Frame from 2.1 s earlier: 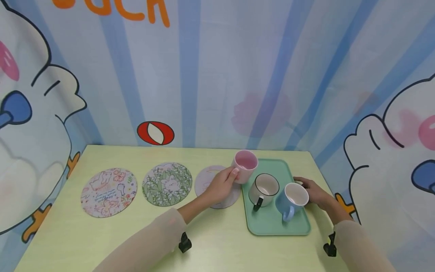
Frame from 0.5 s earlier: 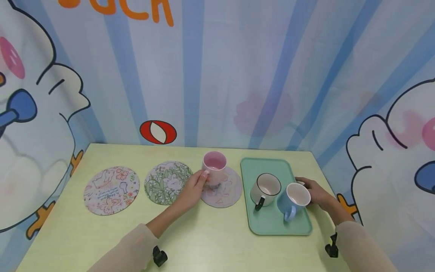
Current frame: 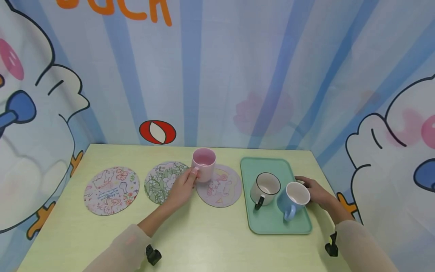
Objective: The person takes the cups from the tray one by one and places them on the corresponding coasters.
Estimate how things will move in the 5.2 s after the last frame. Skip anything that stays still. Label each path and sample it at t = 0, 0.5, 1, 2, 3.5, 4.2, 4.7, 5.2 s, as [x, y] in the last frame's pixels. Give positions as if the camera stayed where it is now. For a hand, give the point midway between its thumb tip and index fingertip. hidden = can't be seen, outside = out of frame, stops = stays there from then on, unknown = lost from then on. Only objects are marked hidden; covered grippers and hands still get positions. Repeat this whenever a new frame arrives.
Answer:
pink mug: [203, 165] [196, 161] [186, 158] [163, 154] [136, 156] [119, 165] [112, 172] [110, 177]
left hand: [200, 170] [193, 167] [184, 165] [160, 161] [135, 165] [117, 172] [110, 180] [107, 185]

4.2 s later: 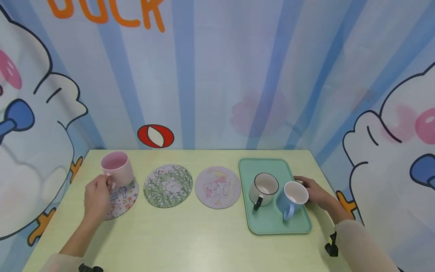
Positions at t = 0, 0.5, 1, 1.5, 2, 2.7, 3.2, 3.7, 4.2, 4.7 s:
pink mug: [118, 169] [111, 176] [110, 181] [108, 182] stops
left hand: [116, 176] [109, 184] [106, 189] [104, 190] [105, 190] [106, 193] [105, 194] [107, 192] [102, 188] [95, 175]

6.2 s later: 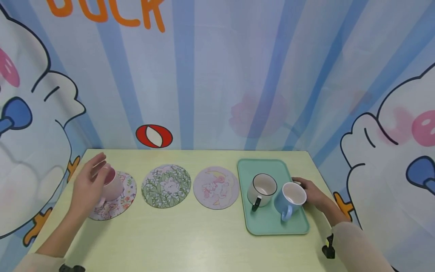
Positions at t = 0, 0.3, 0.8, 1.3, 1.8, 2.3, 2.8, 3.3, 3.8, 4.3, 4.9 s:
left hand: [113, 157] [122, 157] [137, 157] [152, 158] [159, 160] [167, 163] [175, 167] [184, 166] [192, 166] [202, 167] [216, 171]

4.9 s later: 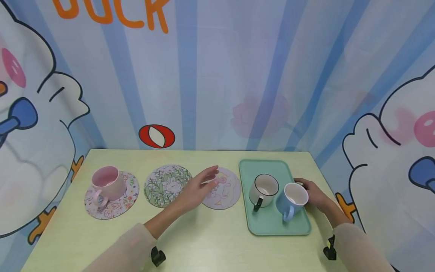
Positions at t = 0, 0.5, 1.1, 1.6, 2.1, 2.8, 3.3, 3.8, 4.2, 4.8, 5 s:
left hand: [218, 171] [224, 170] [231, 175] [240, 184] [251, 192] [257, 199] [260, 200] [263, 205] [262, 203] [260, 200] [261, 199]

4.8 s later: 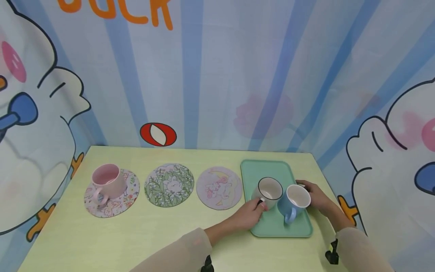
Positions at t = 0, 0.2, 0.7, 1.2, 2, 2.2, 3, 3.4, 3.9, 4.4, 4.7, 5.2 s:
white mug with black rim and handle: [268, 193] [267, 193] [267, 193] [266, 189] [256, 181] [253, 181] [247, 174] [238, 168] [229, 169] [220, 168] [213, 167] [201, 164]
left hand: [262, 201] [262, 200] [260, 199] [259, 196] [248, 190] [246, 190] [240, 184] [232, 179] [224, 179] [215, 179] [209, 178] [200, 175]

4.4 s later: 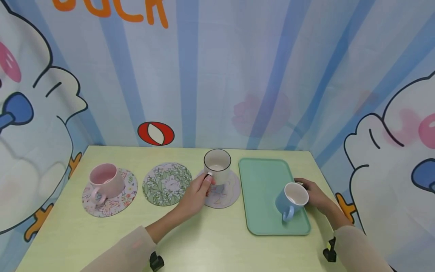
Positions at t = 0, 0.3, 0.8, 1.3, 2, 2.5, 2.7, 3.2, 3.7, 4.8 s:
white mug with black rim and handle: [217, 166] [211, 166] [199, 163] [186, 160] [174, 159] [171, 160] [169, 162] [166, 166] [166, 170] [165, 172]
left hand: [213, 177] [207, 177] [197, 174] [187, 171] [176, 169] [173, 170] [172, 171] [169, 175] [168, 177] [169, 180]

